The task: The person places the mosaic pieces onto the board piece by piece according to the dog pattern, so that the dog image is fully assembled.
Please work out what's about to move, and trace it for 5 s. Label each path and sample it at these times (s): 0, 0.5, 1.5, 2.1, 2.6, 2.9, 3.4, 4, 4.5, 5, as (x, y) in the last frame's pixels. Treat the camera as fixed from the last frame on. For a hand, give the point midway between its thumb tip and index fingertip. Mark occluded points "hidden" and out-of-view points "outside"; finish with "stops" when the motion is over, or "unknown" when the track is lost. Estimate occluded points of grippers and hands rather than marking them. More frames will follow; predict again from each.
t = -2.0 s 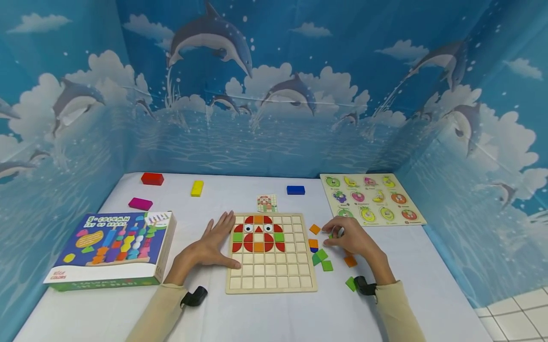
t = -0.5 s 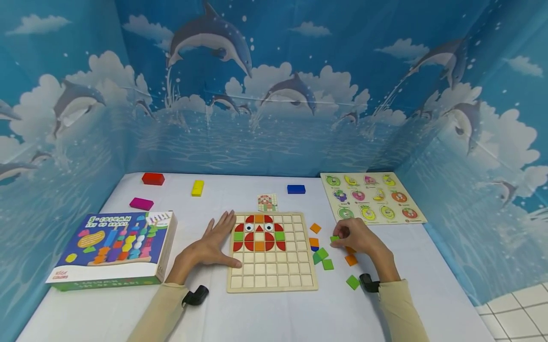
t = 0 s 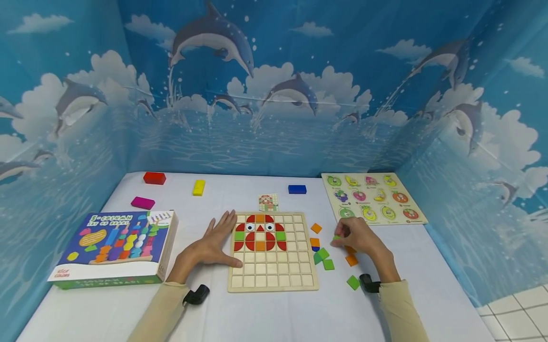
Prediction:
green square tile: (337, 238) (274, 254) (260, 257) stops
orange square tile: (316, 228) (316, 228) (316, 228) (316, 228) (316, 228) (316, 228) (315, 230) (295, 236) (272, 256) (272, 256)
right hand: (341, 240) (283, 251) (268, 255) (299, 246) (327, 228) (327, 229) (327, 230) (308, 235) (283, 253) (291, 247)

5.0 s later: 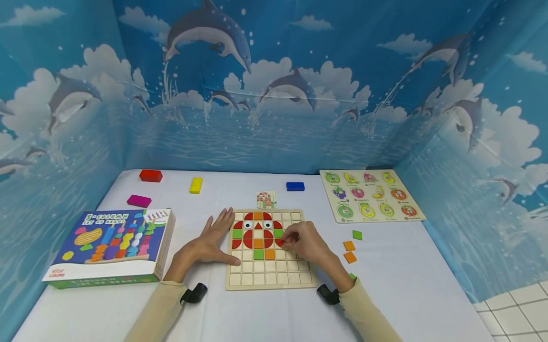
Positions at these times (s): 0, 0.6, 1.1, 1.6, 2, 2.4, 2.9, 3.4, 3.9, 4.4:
orange square tile: (313, 239) (313, 239) (313, 239) (313, 239) (314, 239) (308, 236) (282, 254) stops
right hand: (290, 245) (299, 238) (321, 235) (322, 240) (323, 240) (319, 234) (292, 250) (290, 252) (300, 242) (320, 232)

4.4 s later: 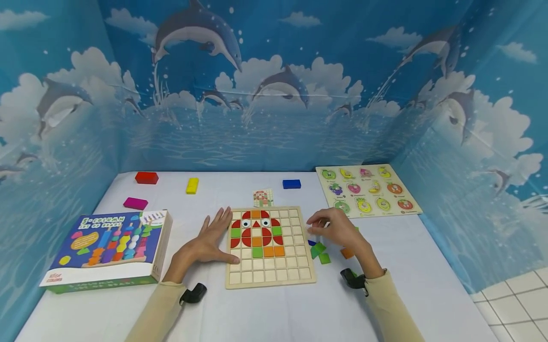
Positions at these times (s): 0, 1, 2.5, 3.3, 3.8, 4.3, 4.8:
teal quarter-circle tile: (314, 253) (315, 252) (293, 251) stops
right hand: (316, 229) (322, 254) (301, 252) (296, 254) (300, 252) (324, 236) (319, 243)

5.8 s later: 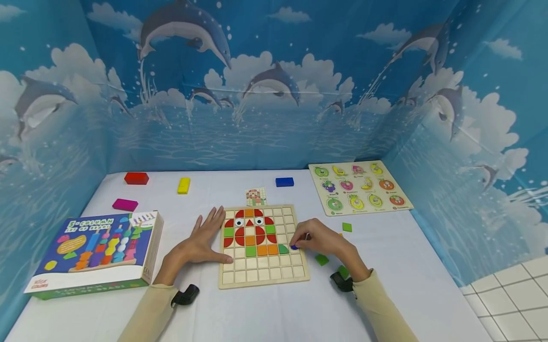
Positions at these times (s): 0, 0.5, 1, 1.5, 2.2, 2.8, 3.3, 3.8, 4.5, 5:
green square tile: (326, 245) (326, 245) (326, 245) (326, 245) (326, 245) (325, 245) (322, 243) (272, 256) (252, 263) (251, 263)
right hand: (301, 246) (300, 246) (300, 250) (299, 251) (324, 230) (334, 245) (328, 242) (280, 253) (259, 258) (260, 253)

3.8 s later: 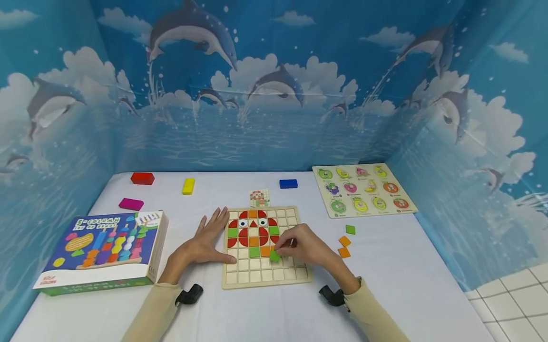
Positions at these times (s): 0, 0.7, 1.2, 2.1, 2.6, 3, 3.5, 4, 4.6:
green square tile: (275, 256) (255, 263) stops
orange square tile: (344, 241) (344, 241) (344, 241) (344, 241) (344, 241) (345, 241) (330, 234) (327, 232) (293, 242)
orange square tile: (344, 253) (344, 253) (344, 253) (344, 253) (344, 253) (346, 253) (331, 240) (325, 237) hidden
right hand: (284, 253) (262, 258) (263, 253) (323, 256) (346, 245) (352, 246) (338, 238) (334, 236) (301, 241)

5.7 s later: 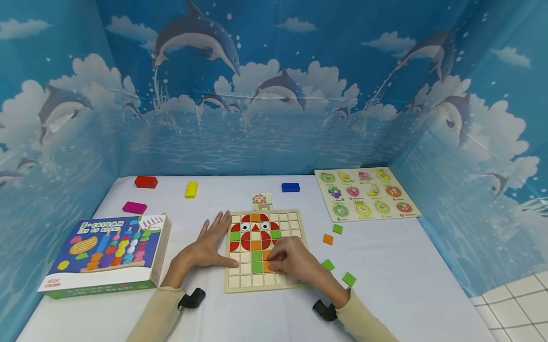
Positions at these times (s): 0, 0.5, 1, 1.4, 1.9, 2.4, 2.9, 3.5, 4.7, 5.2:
orange square tile: (328, 239) (328, 239) (328, 239) (329, 239) (327, 238) (309, 243) (280, 265) stops
green square tile: (337, 229) (337, 229) (337, 229) (337, 229) (337, 229) (337, 229) (337, 229) (337, 229) (333, 228) (314, 239)
right hand: (274, 265) (279, 260) (326, 242) (336, 242) (335, 240) (319, 239) (289, 263) (291, 260) (343, 231) (324, 238)

